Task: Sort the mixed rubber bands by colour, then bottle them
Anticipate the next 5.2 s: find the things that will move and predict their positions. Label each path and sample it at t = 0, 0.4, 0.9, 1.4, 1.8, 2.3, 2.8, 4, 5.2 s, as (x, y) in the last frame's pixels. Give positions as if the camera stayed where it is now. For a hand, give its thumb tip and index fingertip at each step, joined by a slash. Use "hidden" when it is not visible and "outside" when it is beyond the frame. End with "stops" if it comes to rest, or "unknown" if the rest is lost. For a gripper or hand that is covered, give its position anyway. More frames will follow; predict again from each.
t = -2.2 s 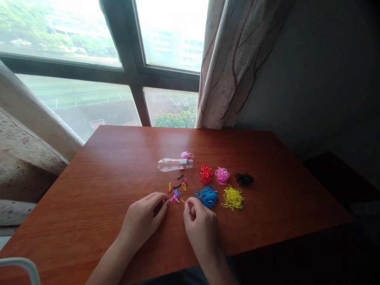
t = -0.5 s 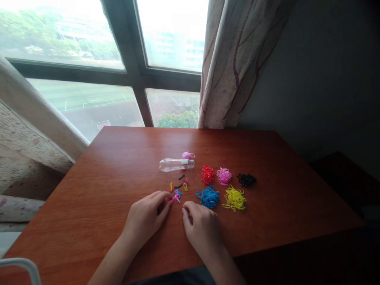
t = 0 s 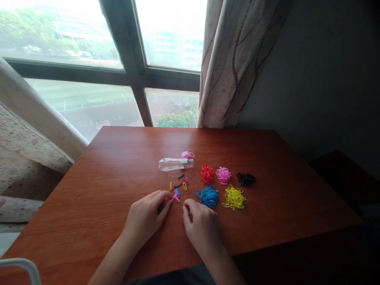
pink rubber band: hidden hidden (175, 200) (174, 203) (173, 195) (199, 180) (221, 168) hidden hidden
left hand: (170, 201)/(172, 200) (171, 201)/(172, 201) (172, 201)/(172, 204) (171, 203)/(174, 206) (169, 199)/(171, 201) (212, 174)/(214, 175) (220, 169)/(222, 168) (171, 194)/(171, 195) (168, 196)/(173, 196)
right hand: (189, 208)/(185, 213) (189, 209)/(185, 214) (185, 209)/(183, 203) (182, 203)/(177, 200) (182, 203)/(178, 198) (184, 206)/(180, 207) (186, 207)/(182, 210) (187, 206)/(180, 200) (185, 204)/(183, 208)

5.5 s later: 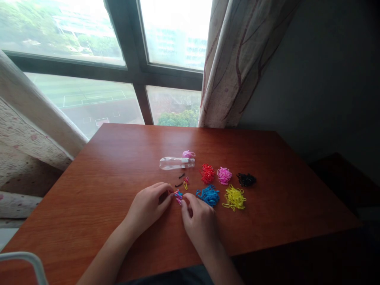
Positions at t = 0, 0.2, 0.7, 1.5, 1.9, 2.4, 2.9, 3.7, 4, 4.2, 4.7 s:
yellow rubber band: (186, 185) (186, 185) (185, 186) (240, 198) hidden hidden hidden hidden hidden hidden hidden
red rubber band: (176, 192) (176, 192) (174, 192) (175, 192) (174, 192) (191, 183) (206, 165) hidden hidden hidden hidden
left hand: (170, 195)/(173, 196) (170, 195)/(172, 196) (169, 194)/(172, 196) (170, 196)/(170, 198) (169, 195)/(171, 196) (185, 185)/(187, 186) (202, 167)/(201, 171) (167, 189)/(169, 188) (168, 193)/(171, 193) (168, 194)/(171, 194) (170, 197)/(172, 199)
right hand: (186, 202)/(183, 200) (188, 196)/(188, 189) (189, 191)/(188, 193) (245, 201)/(243, 202) (200, 215)/(194, 214) (188, 217)/(182, 220) (188, 218)/(180, 219) (189, 213)/(182, 211) (188, 210)/(180, 203) (186, 206)/(180, 198) (184, 201)/(180, 196)

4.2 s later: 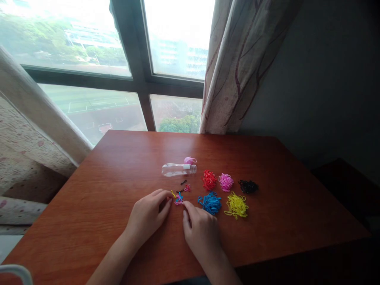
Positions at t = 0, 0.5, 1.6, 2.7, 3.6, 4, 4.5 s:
pink rubber band: (180, 203) (180, 202) (182, 206) (228, 183) hidden hidden hidden
pink rubber band: (177, 203) (177, 201) (178, 208) (178, 205) (178, 203) (203, 193) (228, 177)
left hand: (171, 200)/(173, 200) (172, 204)/(174, 205) (172, 208)/(176, 209) (172, 204)/(174, 206) (171, 203)/(174, 206) (196, 191)/(197, 194) (226, 176)/(227, 177)
right hand: (189, 213)/(182, 204) (186, 208)/(182, 203) (186, 207)/(183, 210) (232, 184)/(230, 186) (199, 217)/(192, 218) (188, 225)/(183, 231) (188, 227)/(184, 233)

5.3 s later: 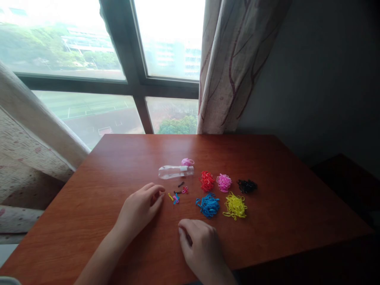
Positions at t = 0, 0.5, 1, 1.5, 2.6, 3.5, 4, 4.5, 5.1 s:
yellow rubber band: (170, 196) (171, 199) (171, 201) (182, 220) (233, 213) hidden hidden hidden hidden
pink rubber band: (175, 201) (175, 201) (175, 201) (175, 201) (175, 201) (177, 202) (175, 206) (176, 209) hidden
blue rubber band: (177, 197) (177, 197) (177, 197) (177, 197) (177, 197) (177, 197) (177, 204) (176, 207) (189, 202)
left hand: (162, 195)/(164, 195) (166, 197)/(168, 198) (165, 203)/(167, 205) (174, 219)/(178, 223) (174, 218)/(177, 221) (173, 205)/(173, 207) (173, 207)/(173, 209) (172, 207)/(173, 210) (183, 204)/(185, 206)
right hand: (185, 229)/(180, 234) (185, 229)/(180, 233) (186, 229)/(179, 230) (188, 222)/(183, 222) (234, 216)/(232, 212) (192, 230)/(185, 233) (188, 222)/(184, 214) (180, 209)/(176, 210) (193, 232)/(184, 232)

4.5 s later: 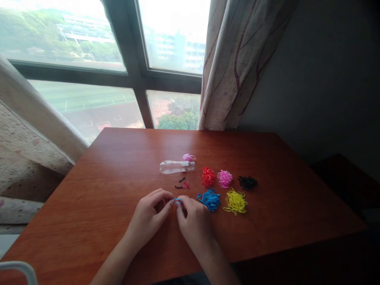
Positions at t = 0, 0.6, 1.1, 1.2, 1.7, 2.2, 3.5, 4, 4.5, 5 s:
blue rubber band: (177, 201) (190, 197) (205, 199) hidden hidden hidden hidden hidden hidden hidden
blue rubber band: (178, 198) (178, 198) (178, 198) (178, 198) (178, 198) (178, 201) (186, 204) (209, 204) hidden hidden
left hand: (173, 201)/(174, 205) (184, 198)/(186, 200) (201, 201)/(201, 202) (196, 199)/(198, 200) (170, 197)/(171, 199) (171, 200)/(173, 203) stops
right hand: (181, 204)/(176, 205) (193, 226)/(184, 225) (196, 230)/(189, 236) (196, 229)/(187, 231) (190, 216)/(185, 213) (183, 206)/(180, 204) (194, 207)/(189, 210) (211, 207)/(207, 206) (194, 221)/(186, 220) (206, 220)/(198, 212)

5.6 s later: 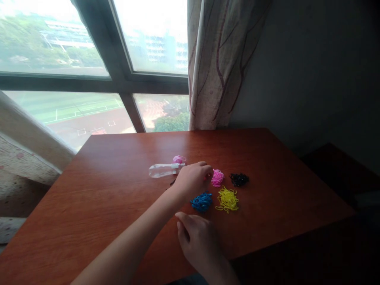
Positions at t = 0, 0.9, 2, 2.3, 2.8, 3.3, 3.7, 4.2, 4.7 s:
black rubber band: hidden hidden hidden hidden (169, 198) (176, 196) (246, 182) hidden hidden
small bunch of red and pink rubber bands: hidden hidden (178, 194) (175, 202) stops
left hand: (208, 177)/(210, 178) (188, 177)/(190, 179) (172, 194)/(172, 199) (166, 202)/(173, 200) (157, 202)/(161, 201) stops
right hand: (183, 224)/(175, 217) (183, 225)/(175, 219) (184, 224)/(175, 220) (183, 222)/(175, 219) (174, 202)/(172, 205) (184, 197)/(183, 201) (249, 182)/(250, 185) (252, 180)/(251, 181) (212, 199)/(208, 201)

